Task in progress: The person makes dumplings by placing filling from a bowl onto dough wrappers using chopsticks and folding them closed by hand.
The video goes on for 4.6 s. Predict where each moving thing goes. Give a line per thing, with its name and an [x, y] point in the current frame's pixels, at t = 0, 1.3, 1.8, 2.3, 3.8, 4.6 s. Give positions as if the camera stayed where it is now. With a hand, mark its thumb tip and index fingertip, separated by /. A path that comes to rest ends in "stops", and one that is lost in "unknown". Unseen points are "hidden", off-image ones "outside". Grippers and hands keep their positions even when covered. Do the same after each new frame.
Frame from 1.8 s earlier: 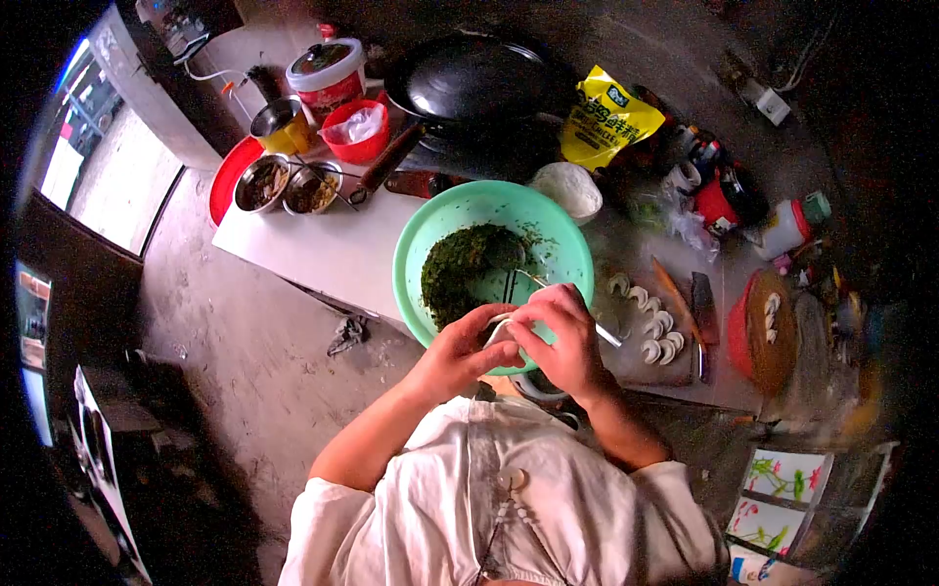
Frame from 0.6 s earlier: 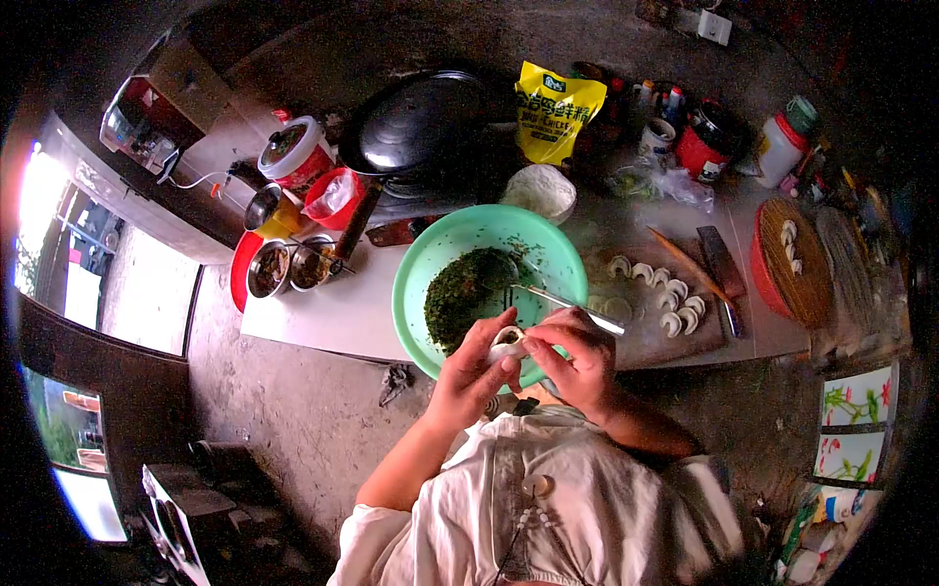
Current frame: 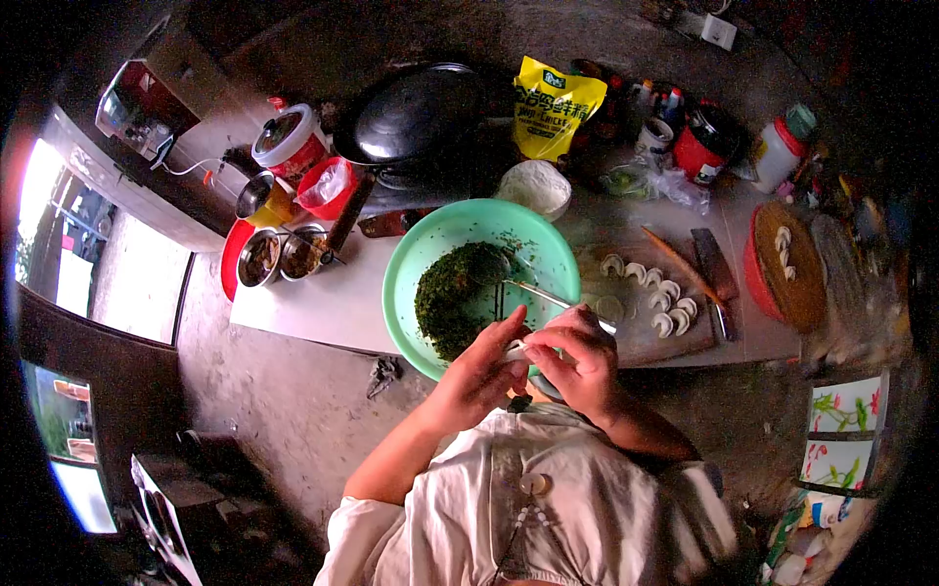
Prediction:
white crescent dumpling: [515, 352] [501, 368] [498, 379] [507, 384] [498, 365] [484, 340]
left hand: [519, 368]/[517, 310] [520, 381]/[531, 348] [512, 394]/[525, 357] [511, 399]/[516, 376] [493, 367]/[506, 343] [482, 346]/[482, 315]
right hand: [527, 352]/[532, 337] [518, 365]/[521, 357] [507, 382]/[506, 368] [495, 385]/[502, 375] [515, 352]/[529, 353] [511, 344]/[525, 351]

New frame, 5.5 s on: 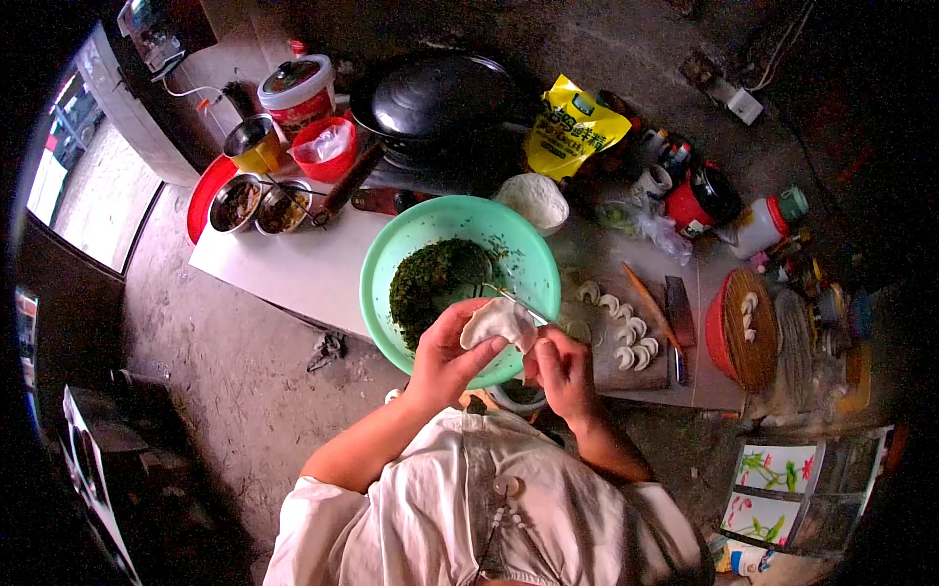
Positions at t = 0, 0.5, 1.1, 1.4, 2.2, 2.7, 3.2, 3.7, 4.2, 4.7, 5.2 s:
white crescent dumpling: [500, 324] [498, 330] [513, 353] [520, 361] [531, 371] [592, 350] [630, 336] hidden hidden hidden [622, 357]
round dough wrapper / dumpling: hidden hidden hidden hidden hidden [580, 333] [580, 333] [580, 333] [590, 334] [613, 331] [548, 393]
left hand: [500, 346]/[493, 305] [496, 345]/[488, 315] [510, 356]/[512, 337] [516, 361]/[523, 354] [530, 372]/[537, 357] [572, 322]/[599, 338] [630, 360]/[631, 377] [579, 379]/[574, 373] [572, 353]/[566, 351] [590, 366]/[594, 358] [552, 382]/[552, 386]
right hand: [532, 342]/[533, 358] [525, 350]/[526, 355] [535, 353]/[546, 359] [539, 356]/[552, 359] [536, 366]/[552, 350] [590, 377]/[596, 348] [642, 338]/[643, 321] [584, 325]/[579, 313] [600, 338]/[599, 329] [614, 345]/[616, 340] [586, 363]/[594, 328]

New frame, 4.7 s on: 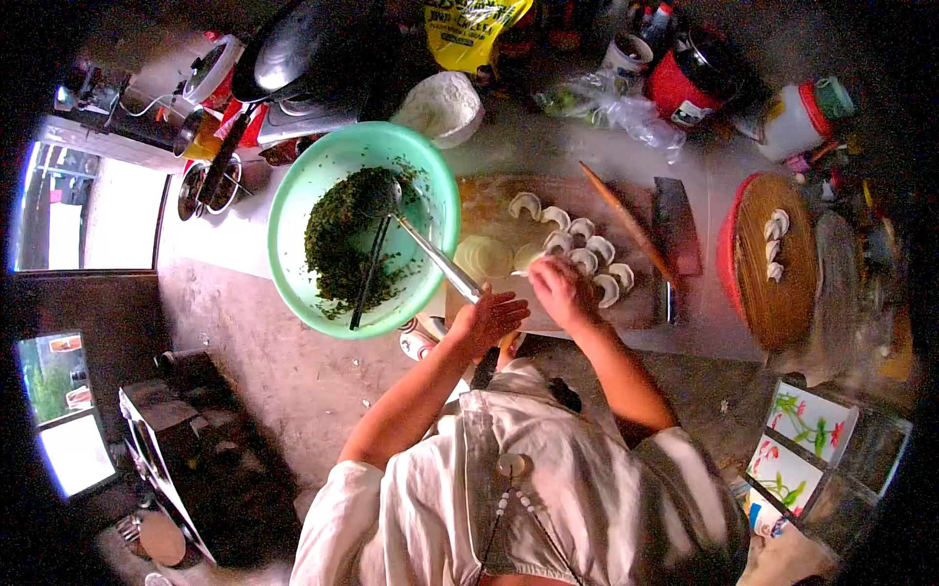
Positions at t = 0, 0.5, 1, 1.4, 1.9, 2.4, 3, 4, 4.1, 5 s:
round dough wrapper / dumpling: [525, 267] [454, 343] [318, 359] [274, 324] [280, 310] [283, 308] [273, 315] [297, 285] [299, 285] [280, 308]
pair of black chopsticks: [370, 272] [370, 272] [370, 272] [341, 283] [377, 246] [372, 254] [383, 261] [325, 354] [324, 354] [369, 274]
left hand: [508, 310]/[522, 297] [454, 330]/[464, 333] [309, 350]/[319, 343] [265, 316]/[278, 309] [272, 305]/[285, 297] [275, 306]/[285, 295] [267, 311]/[278, 300] [293, 286]/[303, 276] [291, 282]/[303, 274] [254, 278]/[294, 285]
right hand: [529, 287]/[531, 279] [484, 311]/[479, 268] [414, 278]/[410, 266] [327, 275]/[335, 275] [362, 238]/[368, 240] [357, 243]/[363, 251] [375, 243]/[376, 254] [320, 357]/[311, 349] [321, 361]/[311, 352] [380, 247]/[374, 260]

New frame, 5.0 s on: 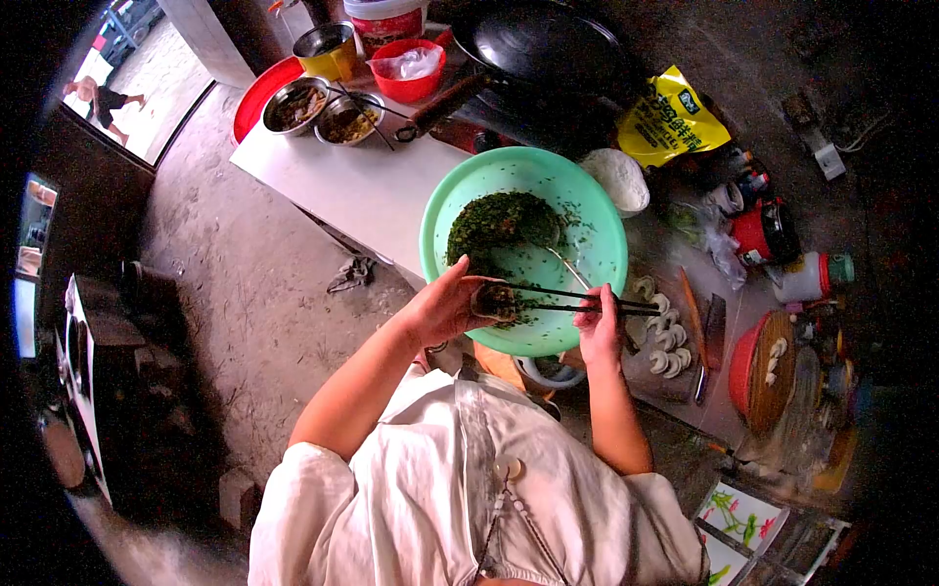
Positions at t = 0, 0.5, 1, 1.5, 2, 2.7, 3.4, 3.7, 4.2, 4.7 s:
round dough wrapper / dumpling: [493, 302] [494, 298] [483, 299] [486, 308] [488, 306] [464, 293] [560, 328] [573, 340] [579, 326] [592, 328]
pair of black chopsticks: [572, 302] [572, 306] [589, 305] [574, 308] [571, 315] [543, 313] [542, 273] stops
left hand: [465, 256]/[508, 284] [464, 252]/[506, 279] [451, 253]/[494, 276] [459, 260]/[502, 285] [457, 263]/[497, 286] [428, 255]/[474, 274] [538, 294]/[571, 310] [583, 353]/[587, 315] [575, 322]/[580, 298] [589, 329]/[591, 306]
right hand: [611, 287]/[592, 293] [608, 290]/[593, 297] [636, 294]/[619, 298] [619, 290]/[601, 299] [611, 295]/[592, 304] [539, 330]/[541, 311] [576, 346]/[587, 345] [591, 339]/[602, 333] [597, 337]/[606, 315] [606, 336]/[619, 321]

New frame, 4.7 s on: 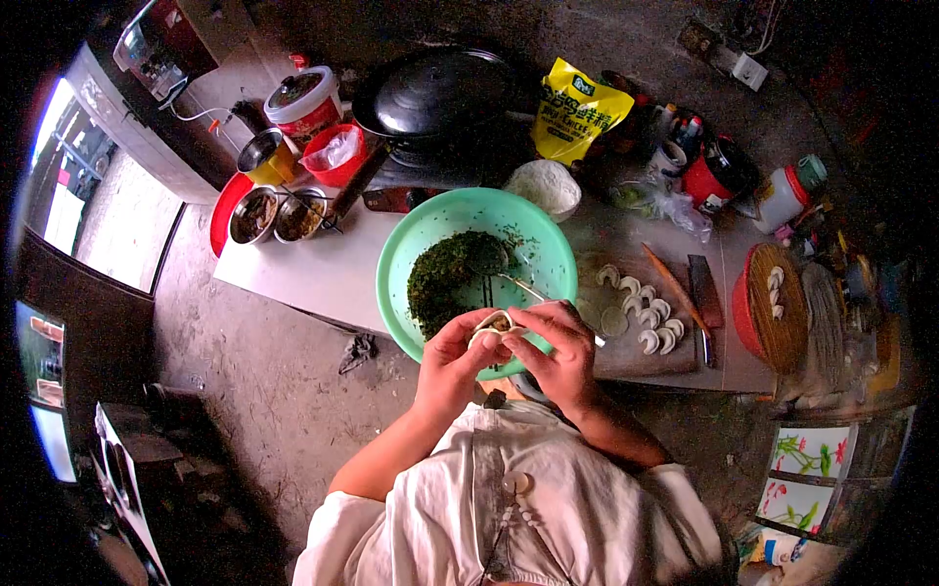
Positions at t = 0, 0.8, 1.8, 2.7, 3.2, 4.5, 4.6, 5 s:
round dough wrapper / dumpling: [496, 333] [491, 337] [488, 356] [496, 370] [493, 372] stops
left hand: [489, 334]/[496, 314] [488, 343]/[492, 314] [492, 372]/[488, 314] [508, 381]/[505, 323] [504, 384]/[509, 353] [492, 377]/[495, 376] stops
right hand: [512, 336]/[516, 319] [503, 344]/[503, 321] [497, 358]/[499, 345] [506, 363]/[509, 357] [495, 370]/[500, 363] [486, 370]/[512, 355] [487, 373]/[514, 358] [490, 364]/[507, 356]

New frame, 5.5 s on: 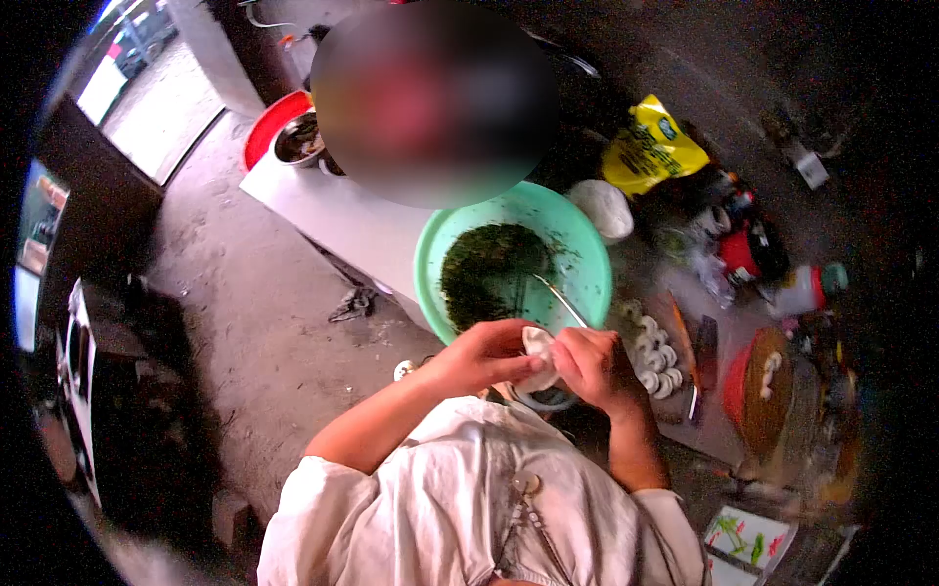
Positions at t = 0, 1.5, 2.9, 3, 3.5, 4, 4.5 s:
round dough wrapper / dumpling: [537, 357] [536, 325] [555, 349] [558, 353] [559, 359] [569, 369] [595, 365]
left hand: [542, 361]/[544, 347] [530, 332]/[531, 304] [547, 344]/[551, 325] [552, 349]/[558, 330] [555, 357]/[559, 340] [570, 362]/[572, 360] [576, 351]/[585, 347]
right hand: [554, 349]/[566, 349] [559, 337]/[566, 343] [576, 360]/[586, 365] [580, 353]/[591, 360] [575, 365]/[589, 369] [587, 362]/[594, 367] [582, 371]/[602, 351]

